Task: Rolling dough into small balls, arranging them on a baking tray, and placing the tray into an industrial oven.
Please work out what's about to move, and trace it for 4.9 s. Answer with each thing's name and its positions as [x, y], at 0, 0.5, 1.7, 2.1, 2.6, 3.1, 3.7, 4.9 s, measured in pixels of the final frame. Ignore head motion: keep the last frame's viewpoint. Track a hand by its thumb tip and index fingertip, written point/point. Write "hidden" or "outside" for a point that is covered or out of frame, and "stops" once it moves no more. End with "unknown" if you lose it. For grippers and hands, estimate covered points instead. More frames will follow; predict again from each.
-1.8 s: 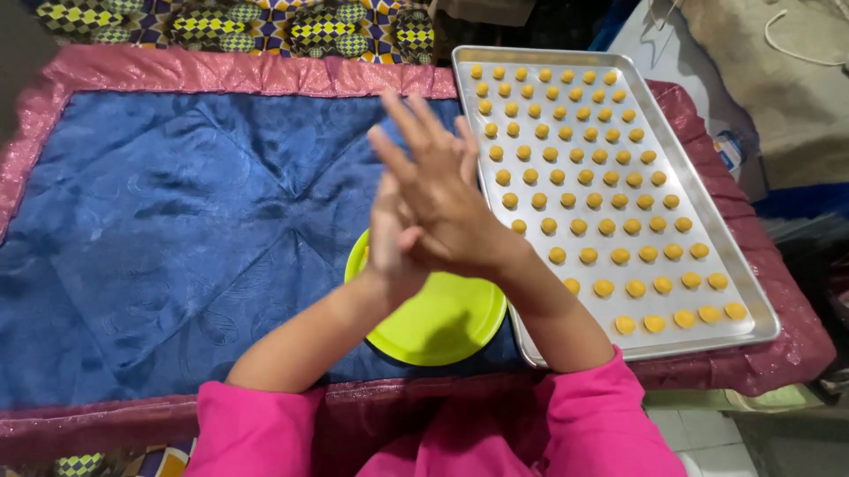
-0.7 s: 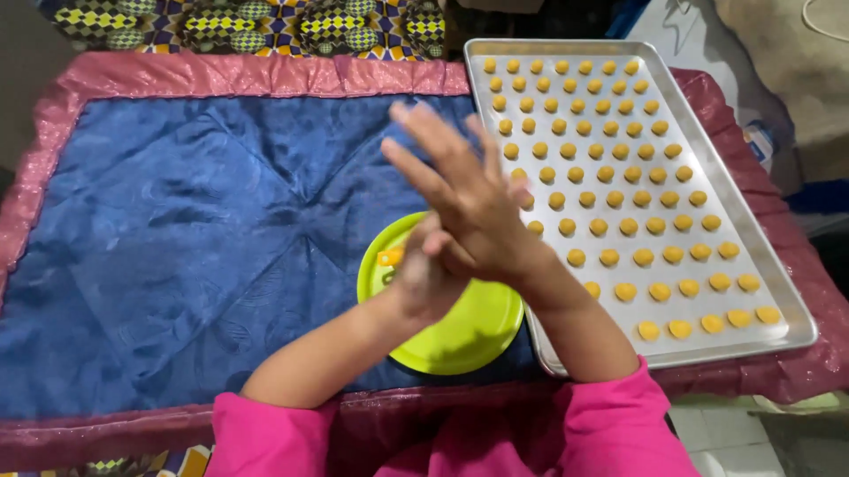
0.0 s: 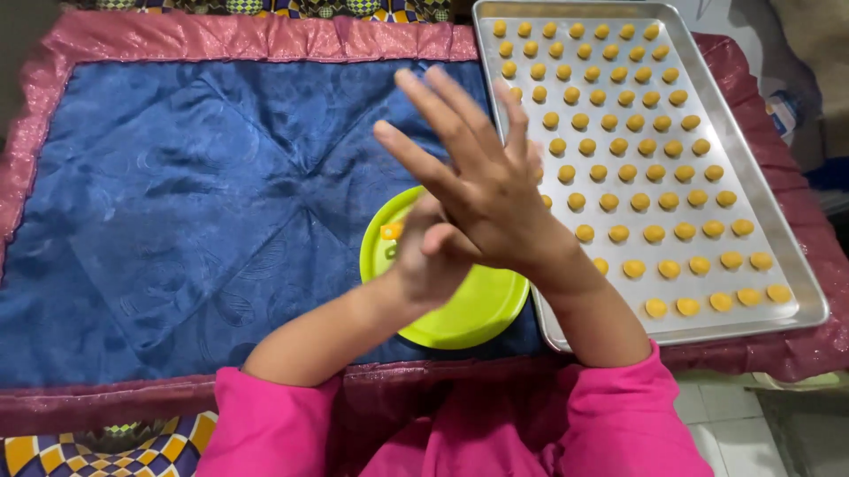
small yellow dough ball: hidden hidden hidden [433, 203] [509, 181] [508, 197] [522, 232] [548, 285]
orange measuring spoon: [393, 231] [393, 231] [393, 231] [393, 231] [393, 231] [393, 231] hidden [422, 223]
left hand: [455, 191]/[494, 152] [424, 161]/[486, 125] [462, 237]/[516, 182] [419, 138]/[475, 118] [497, 188]/[531, 178] [497, 196]/[519, 173] [487, 269]/[518, 175] [424, 221]/[421, 196]
right hand: [418, 251]/[369, 145] [410, 322]/[329, 226] [428, 306]/[372, 207] [433, 221]/[428, 182] [474, 201]/[498, 143] [472, 208]/[482, 164] [497, 238]/[516, 212] [561, 295]/[553, 268]

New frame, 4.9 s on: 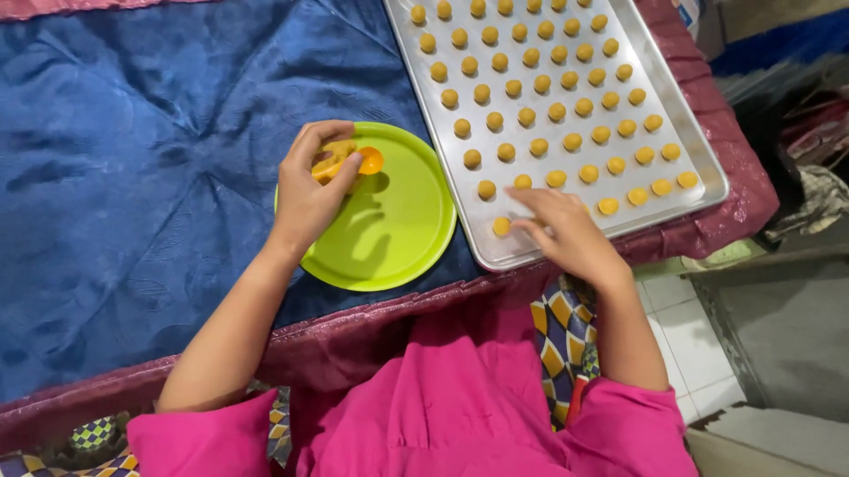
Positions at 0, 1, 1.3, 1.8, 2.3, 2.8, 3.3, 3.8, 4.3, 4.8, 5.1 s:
lime green plate: [366, 205] [366, 205] [366, 205] [366, 205] [366, 205] [366, 205] [366, 205] [366, 205] [402, 253] [371, 207] [363, 225]
orange measuring spoon: [356, 162] [372, 165] [378, 183] [382, 201] [386, 208] [388, 204] [389, 205] [411, 214] [402, 194] [361, 156] [366, 182]
left hand: [360, 157]/[353, 127] [363, 176]/[360, 164] [381, 206]/[384, 189] [394, 223]/[397, 209] [395, 224]/[400, 209] [396, 219]/[401, 204] [396, 218]/[401, 206] [397, 209]/[396, 194] [397, 206]/[397, 192] [421, 200]/[419, 192] [488, 254]/[488, 239]
right hand: [515, 226]/[506, 198] [428, 267]/[431, 271] [435, 289]/[427, 285] [437, 303]/[429, 298] [437, 306]/[440, 303] [444, 305]/[438, 302] [445, 306]/[437, 302] [453, 320]/[450, 318] [446, 320]/[445, 316] [442, 312]/[434, 276] [685, 211]/[706, 184]

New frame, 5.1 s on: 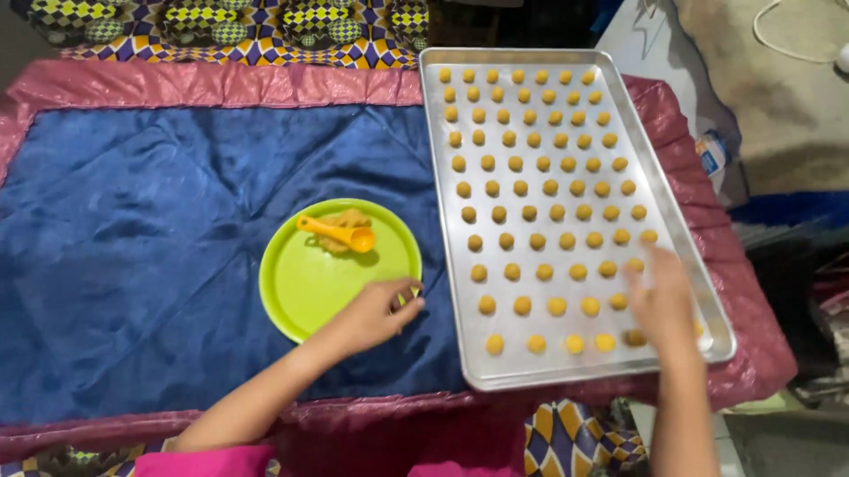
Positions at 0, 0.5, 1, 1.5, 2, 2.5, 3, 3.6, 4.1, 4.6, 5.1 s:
metal baking tray: [560, 209] [556, 193] [513, 182] [496, 184] [470, 155] [445, 149] [438, 144] [431, 160] [419, 139] [412, 135] [375, 66]
small yellow dough ball: [495, 344] [486, 329] [434, 297] [411, 296] [385, 292] [368, 297] [349, 284] [334, 288] [319, 273] [308, 273] [276, 194]
left hand: [414, 300]/[421, 287] [468, 261]/[456, 268] [426, 217]/[410, 217] [404, 221]/[385, 216] [377, 208]/[362, 213] [353, 212]/[340, 222] [330, 195]/[325, 209] [316, 196]/[312, 206] [305, 181]/[302, 194] [292, 176]/[288, 187] [259, 104]/[255, 117]
right hand: [620, 271]/[638, 246] [659, 233]/[664, 245] [616, 230]/[617, 235] [606, 236]/[607, 241] [588, 207]/[591, 213] [558, 202]/[564, 208] [547, 203]/[555, 209] [542, 221]/[545, 224] [530, 215]/[534, 222] [523, 216]/[526, 224] [482, 134]/[487, 144]

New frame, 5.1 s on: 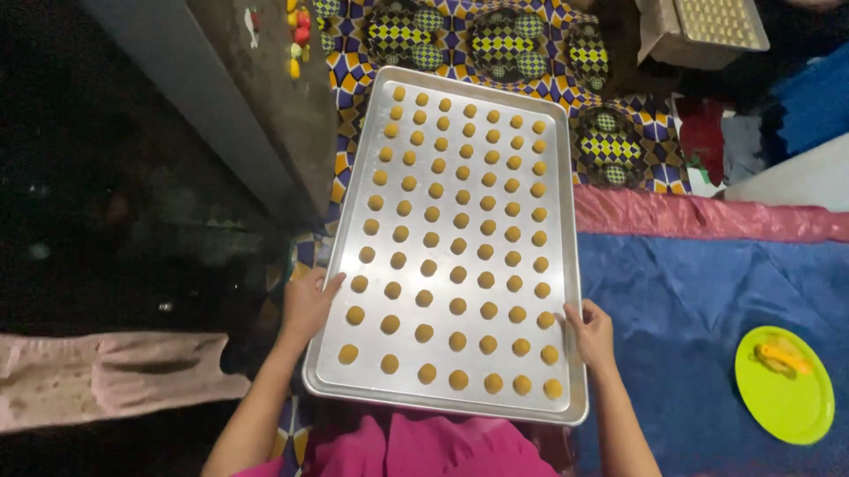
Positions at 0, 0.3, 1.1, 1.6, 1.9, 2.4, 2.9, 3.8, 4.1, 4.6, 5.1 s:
metal baking tray: [459, 236] [437, 133] [412, 41] outside outside outside outside outside outside outside outside
small yellow dough ball: [348, 354] [340, 255] [318, 153] [327, 93] [320, 63] [319, 31] outside outside outside outside outside
left hand: [342, 278]/[336, 286] [333, 190]/[326, 198] [316, 103]/[312, 114] [315, 44]/[314, 53] [299, 7]/[297, 15] outside outside outside outside outside outside
right hand: [562, 307]/[566, 317] [540, 208]/[544, 213] [518, 133]/[521, 141] [526, 65]/[529, 71] [520, 15]/[522, 23] outside outside outside outside outside outside

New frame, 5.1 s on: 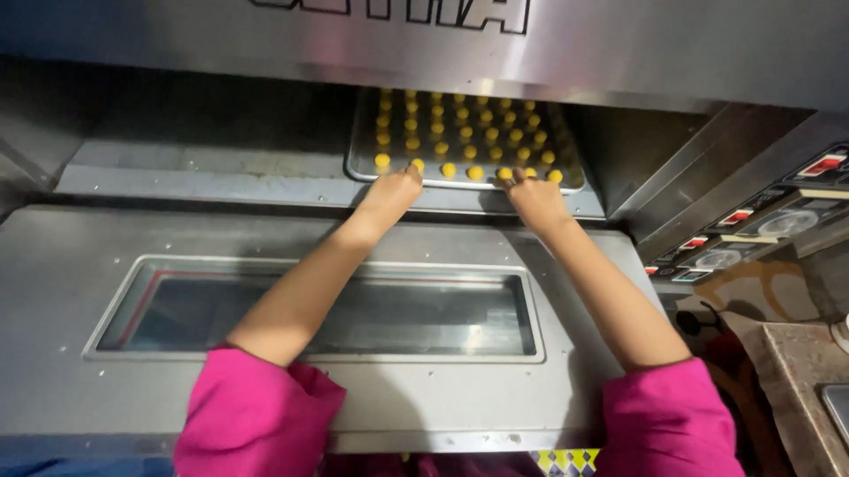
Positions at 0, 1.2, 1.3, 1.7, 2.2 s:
metal baking tray: [462, 126] [440, 130] stops
small yellow dough ball: [382, 162] [357, 161] stops
steel oven door with window: [325, 315] [307, 300] [308, 298] [314, 279] [322, 270]
left hand: [410, 187]/[416, 173] [374, 405]/[383, 393] [377, 397]/[391, 383] [354, 397]/[375, 371] [360, 406]/[355, 398]
right hand: [517, 197]/[510, 188] [483, 412]/[481, 402] [480, 411]/[471, 396] [499, 417]/[488, 411] [524, 400]/[519, 375]

